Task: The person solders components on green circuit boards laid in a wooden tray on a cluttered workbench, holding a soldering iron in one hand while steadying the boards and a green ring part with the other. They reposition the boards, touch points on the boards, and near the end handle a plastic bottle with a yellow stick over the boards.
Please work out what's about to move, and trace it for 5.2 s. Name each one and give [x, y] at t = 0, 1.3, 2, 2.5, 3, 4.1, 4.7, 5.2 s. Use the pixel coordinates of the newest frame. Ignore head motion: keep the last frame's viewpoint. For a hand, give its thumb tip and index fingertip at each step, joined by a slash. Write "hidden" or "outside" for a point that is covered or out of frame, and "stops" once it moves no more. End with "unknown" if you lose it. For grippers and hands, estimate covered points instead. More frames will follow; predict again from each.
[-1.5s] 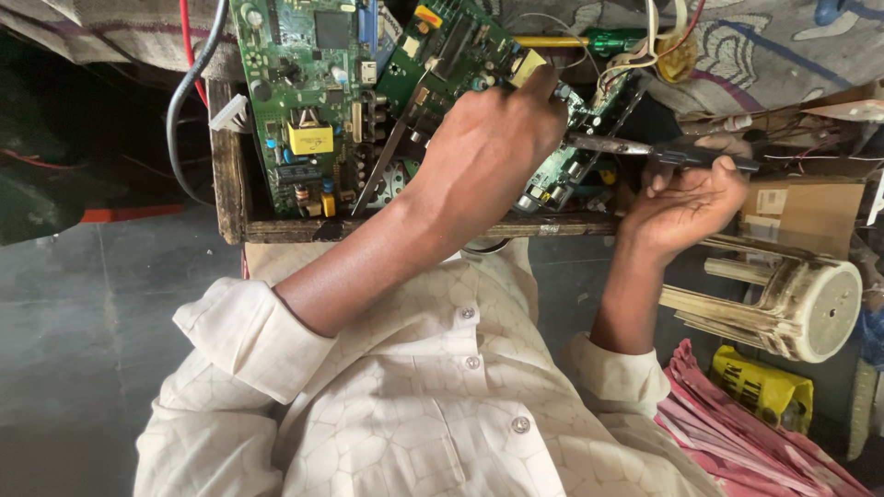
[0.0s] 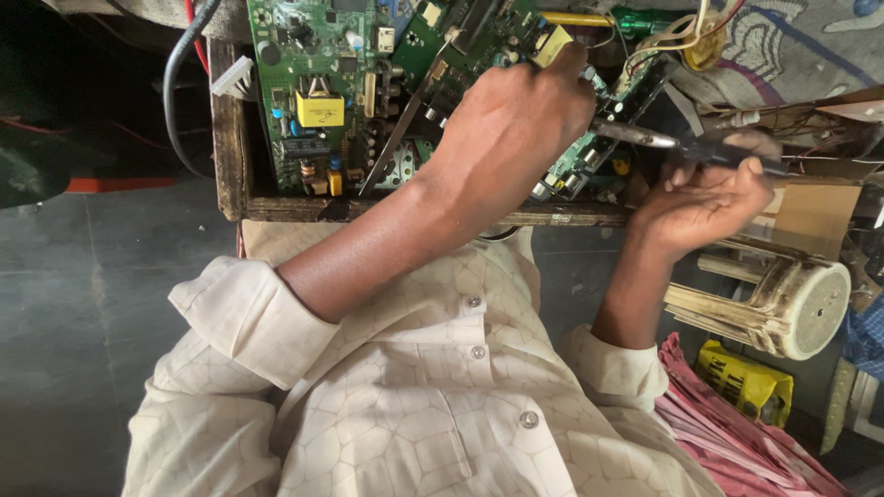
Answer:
black-handled soldering iron: [688, 146] [694, 145] [699, 142] [704, 141] [707, 140] [745, 135] [823, 142] [828, 182]
long green circuit board with wired button strip: [500, 48] [509, 46] [518, 46] [527, 47] [532, 48] [592, 60] [678, 54] [803, 63]
left hand: [554, 122]/[552, 116] [563, 122]/[562, 115] [569, 121]/[567, 115] [574, 120]/[575, 111] [578, 121]/[581, 110] [567, 204]/[591, 184] [631, 232]/[657, 203] [729, 142]/[769, 97]
right hand: [763, 170]/[741, 145] [775, 170]/[759, 142] [777, 169]/[756, 145] [783, 164]/[758, 140] [785, 167]/[750, 148] [826, 162]/[808, 141] outside outside/[872, 203]

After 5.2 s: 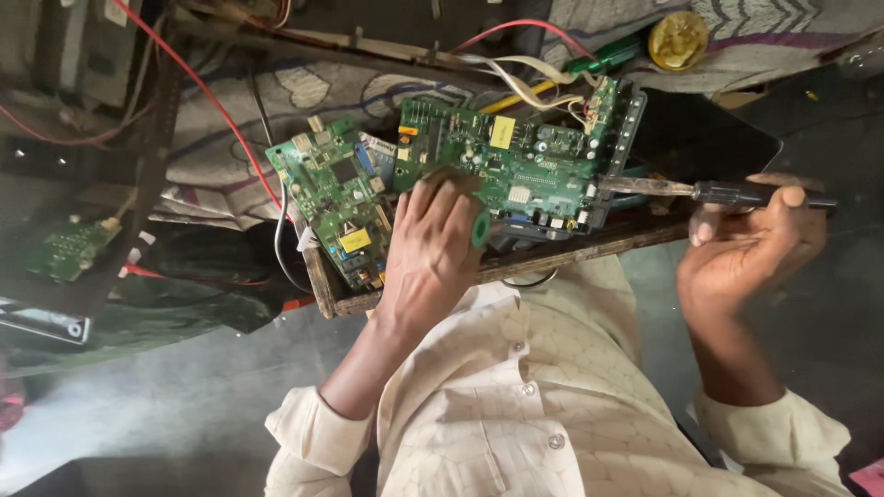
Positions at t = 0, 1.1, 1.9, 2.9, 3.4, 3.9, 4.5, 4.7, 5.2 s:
black-handled soldering iron: [710, 192] [694, 156] [654, 168] [646, 370] [541, 436] [496, 439] [531, 415] [524, 409] [508, 405]
long green circuit board with wired button strip: [503, 166] [477, 154] [459, 158] [284, 318] [254, 338] [265, 331] [275, 322] [277, 320] [282, 317]
green solder wire spool: [479, 229] [497, 219] hidden [272, 318] [245, 338] [257, 333] [264, 319] [265, 315] [270, 313]
left hand: [483, 230]/[475, 202] [494, 230]/[490, 199] [471, 224]/[454, 151] [331, 374]/[245, 302] [309, 389]/[208, 331] [315, 378]/[222, 325] [326, 371]/[229, 311] [327, 368]/[232, 306] [329, 365]/[236, 304]
right hand: [789, 203]/[776, 198] [778, 165]/[743, 157] [727, 180]/[717, 160] [746, 488]/[748, 440] outside [502, 457]/outside [547, 445]/outside [536, 449]/outside [520, 437]/outside

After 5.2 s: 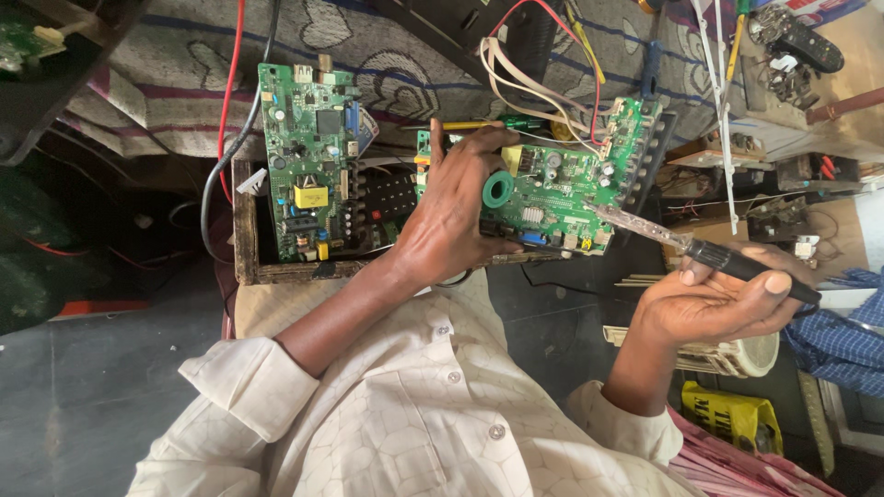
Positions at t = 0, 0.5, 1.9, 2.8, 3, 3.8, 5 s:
black-handled soldering iron: [700, 250] [689, 236] [638, 183] [644, 212] [647, 214] [644, 216] [634, 222]
long green circuit board with wired button strip: [521, 191] [518, 180] [578, 149] [593, 187] [594, 190] [583, 194] [579, 198]
green solder wire spool: [497, 189] [506, 183] [576, 159] [602, 195] hidden hidden hidden
left hand: [515, 251]/[507, 165] [511, 236]/[509, 163] [579, 164]/[578, 142] [598, 208]/[604, 189] [599, 210]/[602, 199] [593, 211]/[594, 203] [588, 208]/[589, 209]
right hand: [697, 274]/[777, 282] [707, 250]/[755, 261] [673, 194]/[663, 187] [676, 219]/[657, 219] [678, 221]/[660, 223] [676, 221]/[655, 227] [664, 234]/[650, 229]

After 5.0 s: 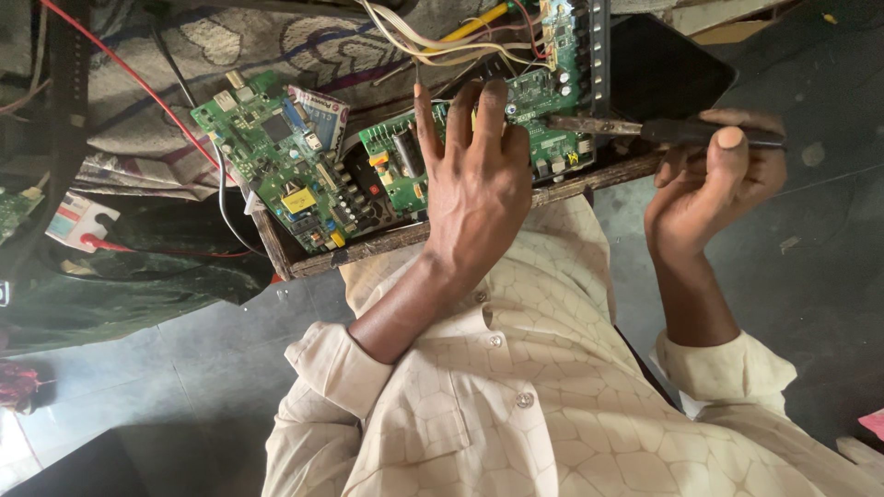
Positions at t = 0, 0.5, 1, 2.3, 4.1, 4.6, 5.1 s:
black-handled soldering iron: [659, 130] [654, 132] [662, 131] outside outside hidden hidden
long green circuit board with wired button strip: [477, 144] [472, 142] [476, 138] [455, 113] [413, 115] [448, 131] [439, 101]
green solder wire spool: hidden hidden [506, 161] [403, 182] [369, 177] [395, 190] [389, 163]
left hand: [505, 152]/[504, 155] [507, 147]/[500, 148] [496, 153]/[486, 154] [421, 166]/[406, 149] [386, 162]/[367, 146] [414, 172]/[399, 156] [408, 149]/[393, 131]
right hand: [729, 141]/[708, 130] [718, 151]/[710, 127] [733, 143]/[716, 124] outside outside unknown

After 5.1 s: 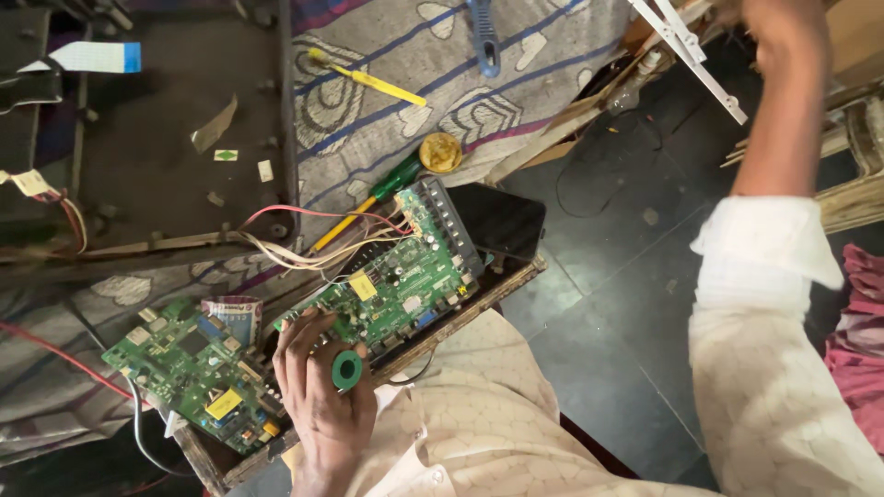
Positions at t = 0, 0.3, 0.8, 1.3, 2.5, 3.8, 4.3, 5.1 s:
long green circuit board with wired button strip: [380, 300] [378, 306] [371, 304] [401, 311] [440, 227] [312, 306] [332, 315] [426, 293]
green solder wire spool: [347, 369] [344, 375] [340, 375] [363, 384] [419, 272] [312, 379] [337, 379] [420, 357]
bunch of white LED strips: [685, 47] [644, 15] [665, 66] [711, 236] [513, 180] hidden hidden hidden
left hand: [361, 348]/[344, 338] [357, 353]/[342, 347] [353, 354]/[337, 347] [377, 356]/[364, 354] [430, 252]/[414, 254] [315, 379]/[300, 356] [337, 384]/[324, 352] [424, 345]/[414, 333]
right hand: [690, 15]/outside [634, 37]/[640, 31] [680, 48]/[634, 52] [638, 311]/[620, 326] [498, 237]/[500, 242] unknown

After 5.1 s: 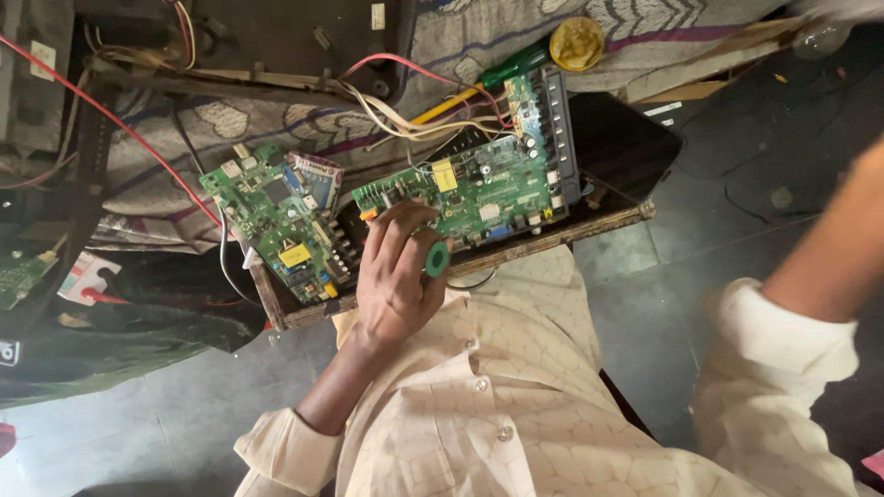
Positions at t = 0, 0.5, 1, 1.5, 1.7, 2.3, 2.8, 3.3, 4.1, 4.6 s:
black-handled soldering iron: hidden [654, 34] [680, 151] [600, 242] [592, 235] [583, 232] [582, 232] [577, 230] [581, 220] [588, 215]
long green circuit board with wired button strip: [460, 197] [418, 191] [423, 208] [434, 224] [429, 220] [427, 221] [425, 221] [425, 220] [430, 210] [438, 202]
green solder wire spool: [437, 258] [385, 236] [387, 235] [395, 260] [394, 263] [392, 262] [392, 263] [392, 262] [394, 252] [399, 244]
left hand: [445, 248]/[437, 233] [410, 230]/[378, 206] [438, 254]/[374, 209] [444, 264]/[383, 232] [434, 257]/[378, 234] [427, 250]/[377, 236] [427, 249]/[378, 237] [426, 247]/[377, 235] [432, 237]/[382, 225] [440, 232]/[389, 217]
right hand: [864, 57]/[845, 63] [700, 35]/[710, 29] [753, 159]/[731, 153] [641, 259]/[633, 246] [632, 255]/[627, 240] [622, 243]/[614, 235] [622, 244]/[617, 233] [618, 240]/[611, 232] [624, 229]/[617, 219] [629, 221]/[622, 214]

